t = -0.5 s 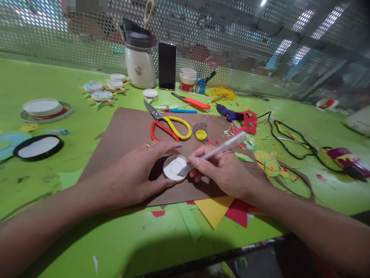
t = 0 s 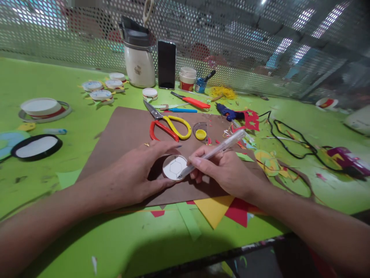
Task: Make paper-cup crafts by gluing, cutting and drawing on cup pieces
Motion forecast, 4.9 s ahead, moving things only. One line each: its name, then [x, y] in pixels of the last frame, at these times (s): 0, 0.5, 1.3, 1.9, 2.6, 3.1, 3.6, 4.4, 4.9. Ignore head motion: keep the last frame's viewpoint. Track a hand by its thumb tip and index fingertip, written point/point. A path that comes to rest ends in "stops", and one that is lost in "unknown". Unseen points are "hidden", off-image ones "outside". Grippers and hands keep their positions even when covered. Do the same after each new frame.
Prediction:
translucent white pen: [212, 154] [212, 153] [215, 148] [218, 145] [216, 150] [213, 153] [215, 151] [214, 153] [213, 154]
right hand: [187, 163]/[192, 169] [187, 162]/[192, 169] [192, 149]/[194, 161] [196, 144]/[195, 154] [191, 153]/[193, 161] [189, 157]/[191, 166] [191, 154]/[190, 162] [189, 158]/[191, 165] [188, 158]/[189, 168]

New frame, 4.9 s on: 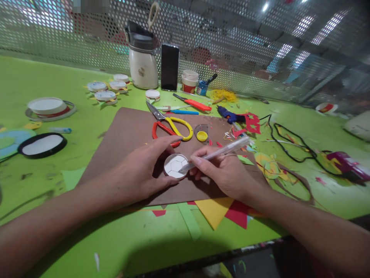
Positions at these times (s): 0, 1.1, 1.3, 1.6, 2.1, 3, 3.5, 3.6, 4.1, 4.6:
translucent white pen: [214, 155] [214, 154] [213, 153] [214, 155] [215, 152] [217, 148] [216, 149] [218, 148] [225, 145] [217, 151]
left hand: [181, 177]/[183, 144] [182, 178]/[182, 152] [181, 177]/[181, 156] [181, 177]/[182, 149] [177, 178]/[180, 144] [179, 177]/[180, 147] [183, 178]/[181, 143] [180, 177]/[185, 142] [179, 185]/[179, 140] [175, 184]/[190, 149]
right hand: [190, 159]/[190, 168] [190, 160]/[193, 167] [190, 158]/[191, 166] [190, 160]/[192, 169] [193, 154]/[195, 164] [196, 146]/[195, 157] [196, 148]/[194, 158] [198, 145]/[196, 156] [203, 145]/[200, 152] [195, 153]/[195, 162]

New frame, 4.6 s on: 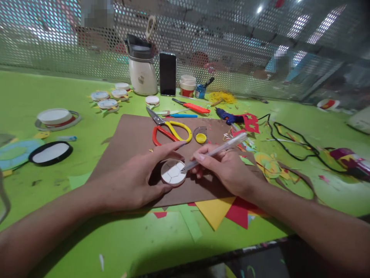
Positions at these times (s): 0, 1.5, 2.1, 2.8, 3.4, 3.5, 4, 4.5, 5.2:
translucent white pen: [214, 153] [211, 158] [211, 159] [211, 158] [211, 160] [211, 160] [211, 158] [211, 159] [215, 150]
left hand: [175, 186]/[189, 152] [179, 188]/[184, 157] [179, 187]/[185, 155] [181, 188]/[188, 150] [180, 188]/[187, 157] [180, 188]/[186, 157] [180, 188]/[188, 145] [179, 188]/[187, 153] [173, 189]/[182, 148]
right hand: [193, 155]/[194, 164] [186, 167]/[190, 171] [186, 168]/[190, 172] [186, 166]/[190, 171] [186, 169]/[190, 174] [185, 170]/[191, 174] [185, 165]/[191, 171] [186, 168]/[192, 173] [195, 152]/[195, 161]

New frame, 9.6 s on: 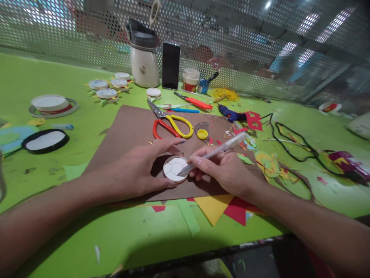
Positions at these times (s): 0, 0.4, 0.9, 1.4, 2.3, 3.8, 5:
translucent white pen: [212, 154] [211, 155] [212, 154] [211, 157] [211, 156] [214, 151] [222, 143]
left hand: [180, 183]/[184, 146] [181, 183]/[186, 145] [181, 183]/[186, 146] [180, 183]/[185, 147] [182, 182]/[186, 147] [179, 182]/[186, 148] [166, 179]/[187, 142]
right hand: [188, 161]/[191, 167] [188, 160]/[191, 167] [188, 162]/[191, 166] [187, 166]/[192, 171] [186, 165]/[191, 169] [191, 154]/[194, 162] [200, 142]/[197, 148]

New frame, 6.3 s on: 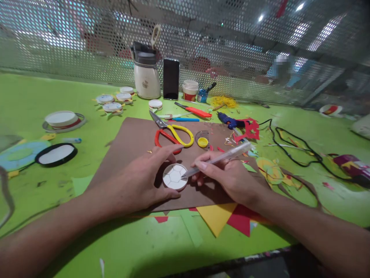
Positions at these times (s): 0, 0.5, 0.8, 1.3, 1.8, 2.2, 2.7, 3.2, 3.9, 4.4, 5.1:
left hand: [181, 192]/[183, 150] [181, 193]/[184, 160] [182, 192]/[184, 159] [181, 193]/[182, 163] [181, 192]/[184, 159] [180, 193]/[182, 159] [180, 193]/[184, 159] [182, 193]/[183, 162] [182, 191]/[184, 158] stops
right hand: [193, 164]/[193, 170] [191, 170]/[194, 173] [190, 173]/[192, 175] [190, 172]/[191, 177] [190, 172]/[192, 177] [189, 171]/[190, 178] [188, 173]/[191, 177] [189, 172]/[192, 178] [188, 174]/[192, 177] [190, 176]/[193, 178] [190, 171]/[192, 177]

